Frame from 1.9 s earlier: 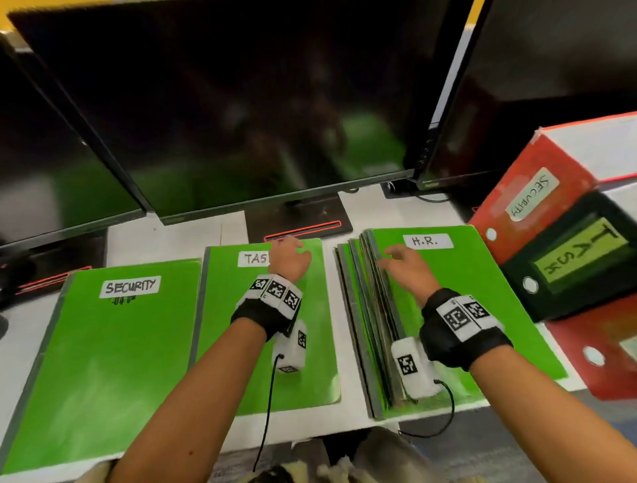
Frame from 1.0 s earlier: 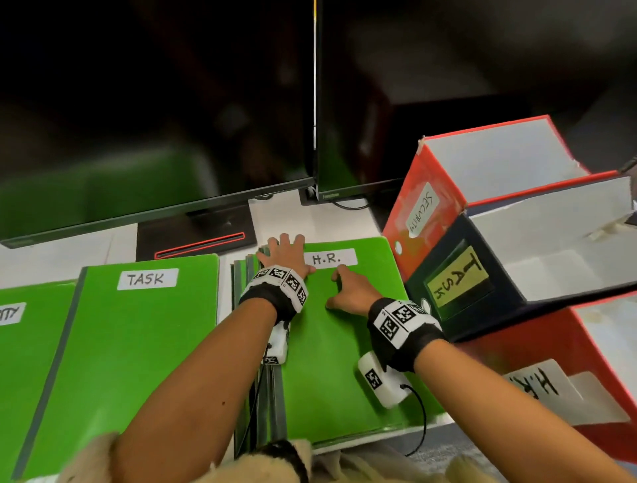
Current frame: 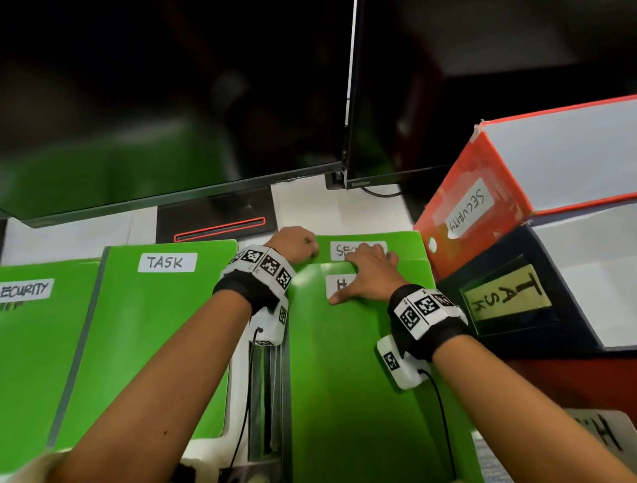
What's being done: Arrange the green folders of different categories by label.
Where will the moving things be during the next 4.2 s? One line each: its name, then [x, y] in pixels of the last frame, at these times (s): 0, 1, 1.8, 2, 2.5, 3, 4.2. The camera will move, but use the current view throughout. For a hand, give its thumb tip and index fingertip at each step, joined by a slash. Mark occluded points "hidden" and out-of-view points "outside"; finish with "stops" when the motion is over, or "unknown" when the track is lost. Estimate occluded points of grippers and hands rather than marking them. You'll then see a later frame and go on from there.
green H.R. folder stack: [373, 376] [360, 365] [359, 344] stops
green SECURITY folder: [363, 249] [323, 240] [260, 172] [232, 140] [122, 225] [60, 335] [13, 364]
left hand: [316, 245]/[315, 256] [281, 231]/[265, 226] [138, 90]/[109, 88] [28, 41]/outside [6, 258]/outside outside [259, 275]/[247, 245]
right hand: [326, 299]/[340, 262] [305, 297]/[321, 254] [302, 212]/[331, 180] [304, 176]/[305, 162] [190, 260]/[178, 229] [75, 358]/[114, 325] [277, 303]/[282, 298]

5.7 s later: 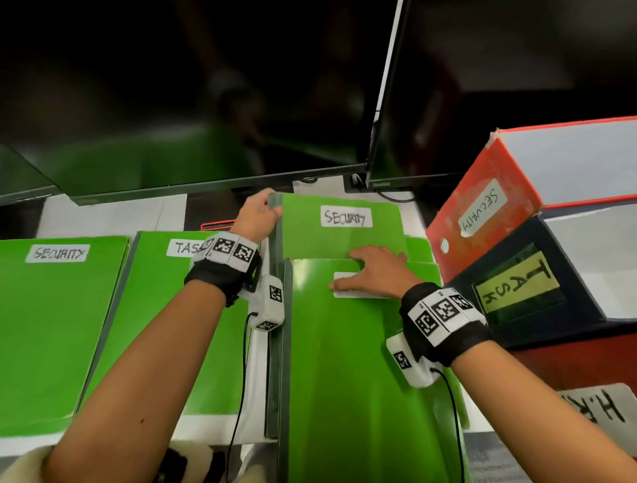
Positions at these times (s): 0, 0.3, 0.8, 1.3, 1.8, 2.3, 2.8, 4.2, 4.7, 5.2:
green H.R. folder stack: [368, 373] [371, 361] [359, 347] [359, 347] [359, 347] [359, 347] [359, 347] [373, 381] [375, 386] [380, 381]
green SECURITY folder: [336, 239] [308, 244] [258, 204] [102, 204] [73, 327] [52, 333] stops
left hand: [282, 210]/[289, 205] [264, 176]/[272, 181] [125, 141]/[128, 145] outside outside [25, 280]/outside [258, 270]/[252, 253] [335, 240]/[325, 223] [320, 249]/[319, 254] [330, 225]/[313, 226]
right hand: [329, 283]/[346, 251] [327, 266]/[356, 265] [315, 161]/[307, 151] [146, 217]/[171, 180] [57, 300]/[119, 279] [105, 283]/[136, 271] [295, 270]/[288, 269] [340, 315]/[359, 267] stops

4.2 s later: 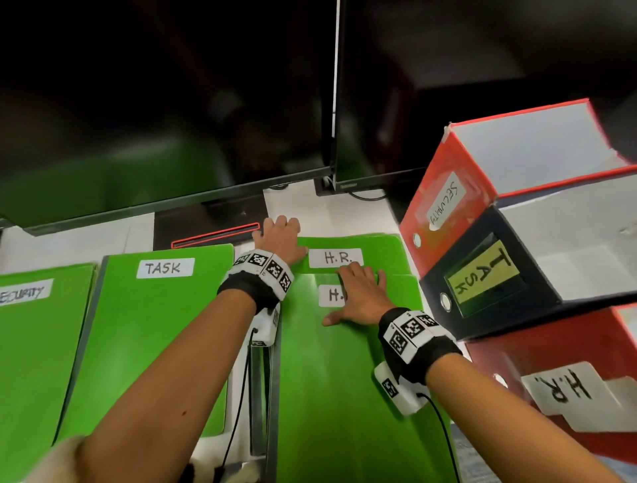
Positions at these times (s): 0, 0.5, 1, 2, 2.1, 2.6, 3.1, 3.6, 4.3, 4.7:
left hand: [308, 245]/[298, 229] [293, 256]/[294, 261] [301, 231]/[285, 233] [293, 255]/[297, 254] [288, 270]/[295, 271] [301, 249]/[290, 236] [303, 237]/[293, 263] [303, 247]/[293, 250] [299, 254]/[291, 268] [302, 241]/[288, 233]
right hand: [319, 321]/[335, 270] [314, 320]/[330, 272] [316, 321]/[333, 268] [312, 324]/[331, 272] [310, 322]/[331, 268] [311, 319]/[328, 278] [309, 305]/[334, 243] [310, 309]/[333, 270] [311, 304]/[336, 267] [311, 302]/[332, 271]

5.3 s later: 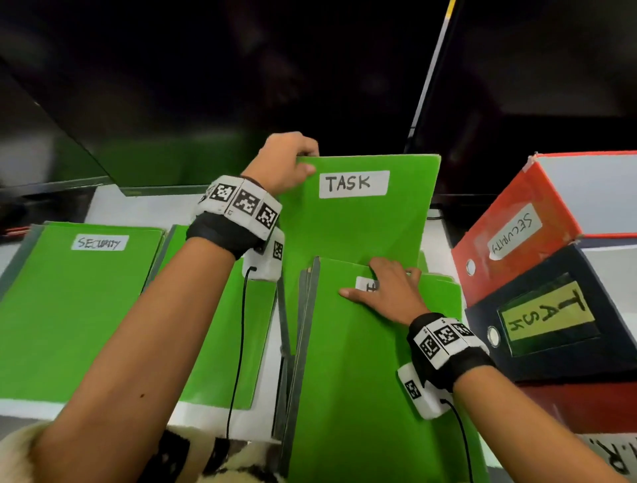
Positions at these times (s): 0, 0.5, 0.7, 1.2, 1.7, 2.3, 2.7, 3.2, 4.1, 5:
green H.R. folder stack: [383, 376] [373, 369] [373, 369] [373, 369] [373, 369] [379, 374] [387, 361] [382, 380] [379, 371] [369, 363]
green TASK folder: [353, 229] [326, 124] [249, 129] [217, 292] [206, 315] stops
green SECURITY folder: hidden hidden hidden hidden hidden hidden hidden [374, 267] [346, 228] [204, 147]
left hand: [313, 162]/[314, 161] [198, 11]/[195, 13] [163, 60]/[103, 5] [183, 251]/[158, 231] [226, 248]/[210, 229] [337, 248]/[330, 243] [351, 219]/[341, 247] [336, 254]/[326, 248] [329, 166]/[328, 155] [53, 79]/[15, 61]
right hand: [340, 288]/[364, 270] [367, 176]/[426, 143] [336, 181]/[342, 159] [251, 297]/[278, 278] [286, 269]/[304, 258] [354, 287]/[370, 274] [350, 281]/[369, 258] [340, 305]/[358, 283] [337, 292]/[357, 276] [276, 184]/[327, 149]

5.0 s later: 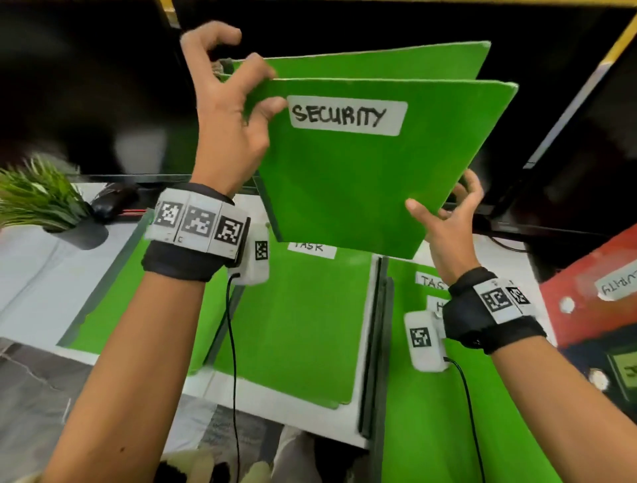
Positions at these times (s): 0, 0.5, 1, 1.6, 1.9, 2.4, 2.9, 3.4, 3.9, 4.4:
green H.R. folder stack: [463, 393] [463, 393] [463, 393] [463, 393] [463, 393] [468, 409] [483, 416] [479, 410] [489, 397] [491, 409]
green SECURITY folder: [363, 159] [227, 212] [194, 291] [172, 287] stops
green TASK folder: [428, 279] [428, 279] [428, 279] [428, 279] [428, 279] [428, 279] [428, 279] [445, 288] [462, 258] [535, 161]
left hand: [280, 94]/[266, 78] [167, 168]/[110, 141] [165, 241]/[130, 218] [249, 238]/[240, 220] [362, 263]/[356, 251] [428, 327]/[417, 286] [418, 290]/[416, 275] [419, 269]/[408, 254] [435, 208]/[439, 201] [480, 47]/[473, 34]
right hand: [406, 199]/[454, 172] [275, 234]/[290, 222] [211, 294]/[242, 273] [263, 270]/[292, 258] [378, 294]/[373, 291] [432, 341]/[436, 325] [436, 322]/[440, 301] [418, 321]/[436, 290] [422, 303]/[453, 265] [503, 245]/[582, 248]

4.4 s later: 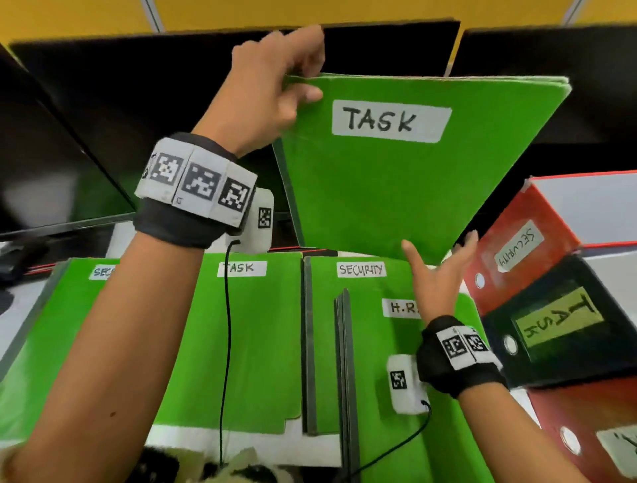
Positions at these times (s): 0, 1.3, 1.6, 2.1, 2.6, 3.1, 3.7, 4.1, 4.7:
green H.R. folder stack: [423, 388] [423, 388] [425, 401] [418, 401] [428, 397] [429, 387] [442, 363] [431, 352] [431, 352]
green TASK folder: [403, 164] [232, 342] stops
bunch of green SECURITY folders: [343, 289] [343, 289] [343, 289] [343, 289] [343, 289] [358, 281] [375, 268] [380, 234] [364, 166]
left hand: [316, 73]/[309, 61] [206, 313]/[179, 288] [257, 310]/[240, 279] [353, 332]/[341, 335] [361, 289]/[340, 275] [371, 285]/[346, 255] [382, 239]/[375, 239] [397, 168]/[389, 163] [365, 84]/[356, 83]
right hand: [404, 241]/[471, 231] [277, 361]/[303, 335] [315, 366]/[340, 341] [431, 384]/[445, 367] [399, 329]/[414, 294] [392, 332]/[404, 295] [403, 273]/[446, 240] [412, 247]/[462, 219] [375, 270]/[393, 246]

